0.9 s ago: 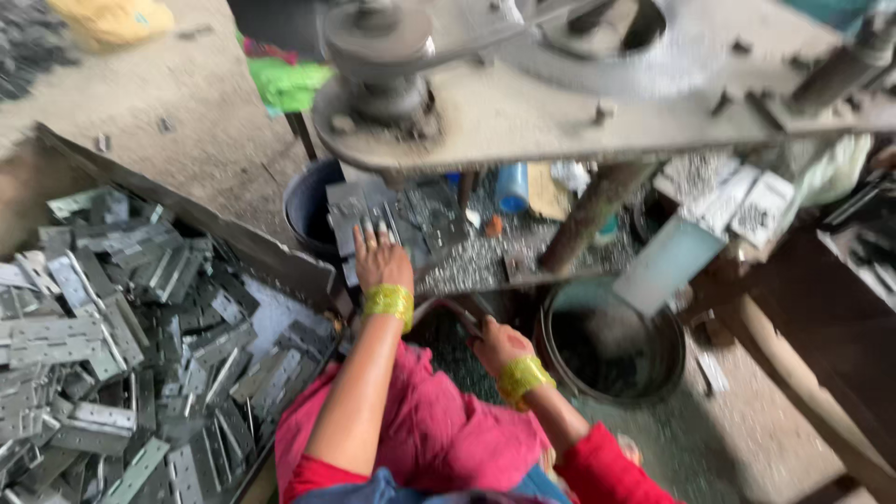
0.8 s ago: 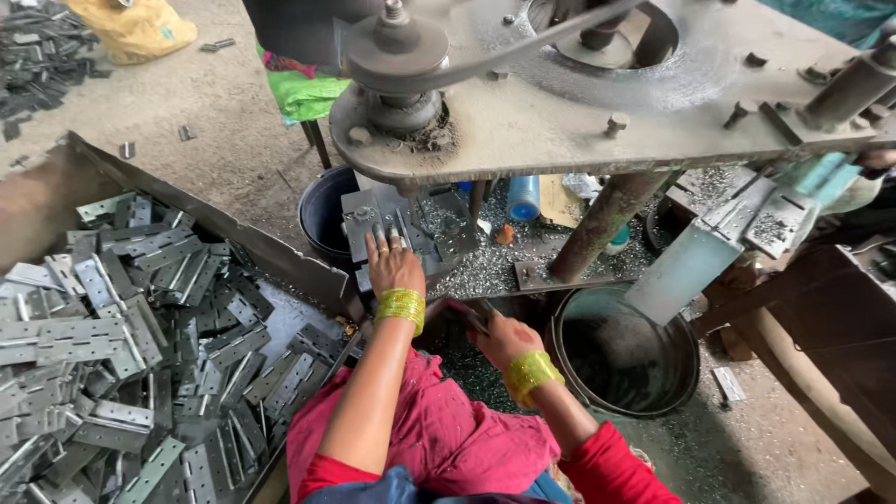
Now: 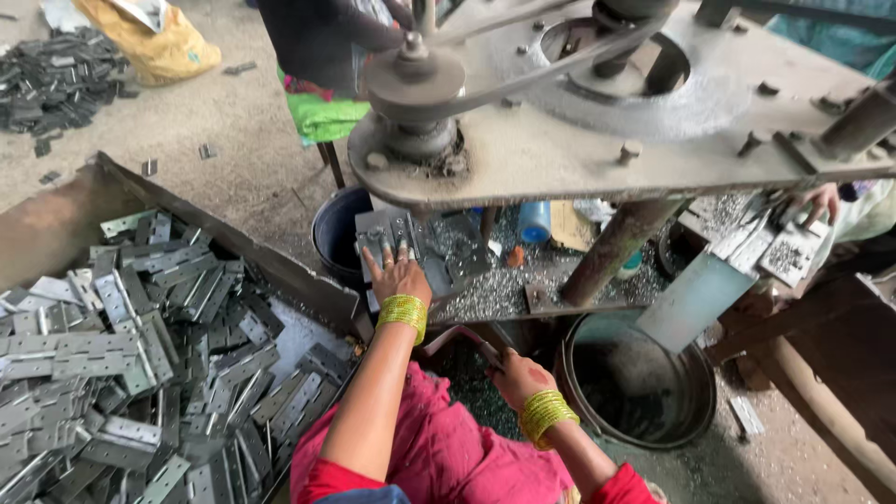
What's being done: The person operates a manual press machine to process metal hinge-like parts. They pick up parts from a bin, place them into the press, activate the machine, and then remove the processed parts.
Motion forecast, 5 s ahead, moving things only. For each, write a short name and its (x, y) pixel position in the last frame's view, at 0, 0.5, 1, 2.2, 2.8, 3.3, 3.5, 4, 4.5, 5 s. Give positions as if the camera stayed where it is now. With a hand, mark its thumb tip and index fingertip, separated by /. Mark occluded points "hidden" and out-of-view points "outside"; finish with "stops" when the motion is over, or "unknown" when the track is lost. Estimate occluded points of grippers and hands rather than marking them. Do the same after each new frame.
bent metal press lever: (476, 343) (480, 345) (440, 305) (445, 311) (445, 309) (440, 308) (443, 314) (444, 313) (477, 339) (471, 333)
steel hinge: hidden hidden hidden (283, 387) (295, 383) (292, 383) (297, 376) (316, 380) (434, 278) (417, 265)
left hand: (416, 277)/(408, 260) (418, 266)/(406, 240) (321, 397)/(285, 392) (289, 389)/(268, 385) (290, 385)/(274, 386) (295, 381)/(278, 375) (307, 378)/(302, 364) (312, 385)/(316, 370) (453, 302)/(447, 284) (443, 289)/(434, 306)
right hand: (490, 371)/(503, 363) (496, 380)/(510, 370) (465, 308)/(472, 300) (465, 320)/(473, 313) (462, 323)/(471, 316) (456, 326)/(466, 315) (461, 329)/(471, 323) (464, 330)/(473, 325) (482, 354)/(490, 329) (479, 361)/(497, 336)

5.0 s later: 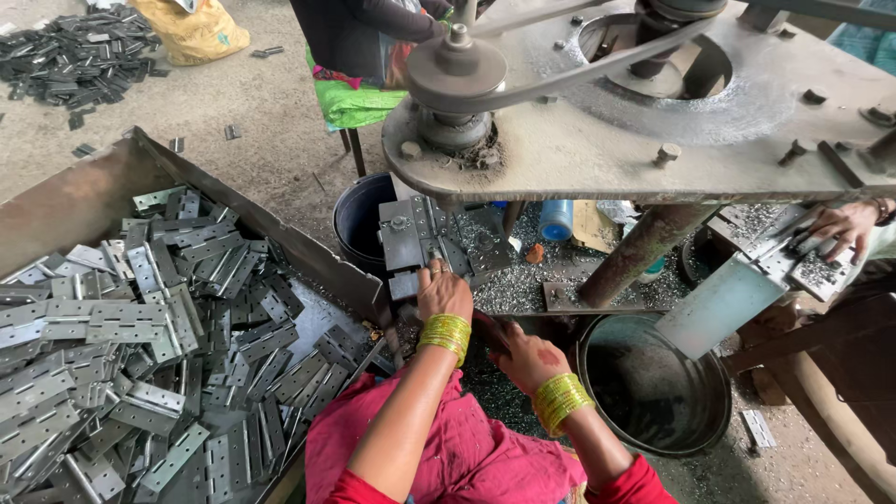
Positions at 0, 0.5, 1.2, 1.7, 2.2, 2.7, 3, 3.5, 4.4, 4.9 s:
bent metal press lever: (487, 328) (487, 327) (492, 341) (496, 347) (491, 340) (492, 341) (492, 341) (482, 328) (480, 319) (488, 334)
steel hinge: (437, 256) (436, 257) (430, 244) (423, 251) (419, 236) (419, 221) (417, 222) (438, 262) (441, 269) (428, 248)
left hand: (461, 283)/(451, 299) (452, 285)/(440, 282) (451, 268)/(438, 256) (444, 272)/(434, 262) (436, 267)/(429, 248) (439, 254)/(431, 237) (431, 251)/(424, 232) (447, 298)/(426, 272) (458, 288)/(437, 261) (446, 263)/(432, 251)
right hand: (494, 356)/(512, 332) (499, 353)/(522, 348) (503, 367)/(518, 368) (506, 375)/(522, 372) (506, 379)/(521, 375) (503, 376)/(519, 375) (499, 368)/(515, 365) (493, 357)/(509, 347) (489, 336)/(500, 333) (498, 365)/(511, 349)

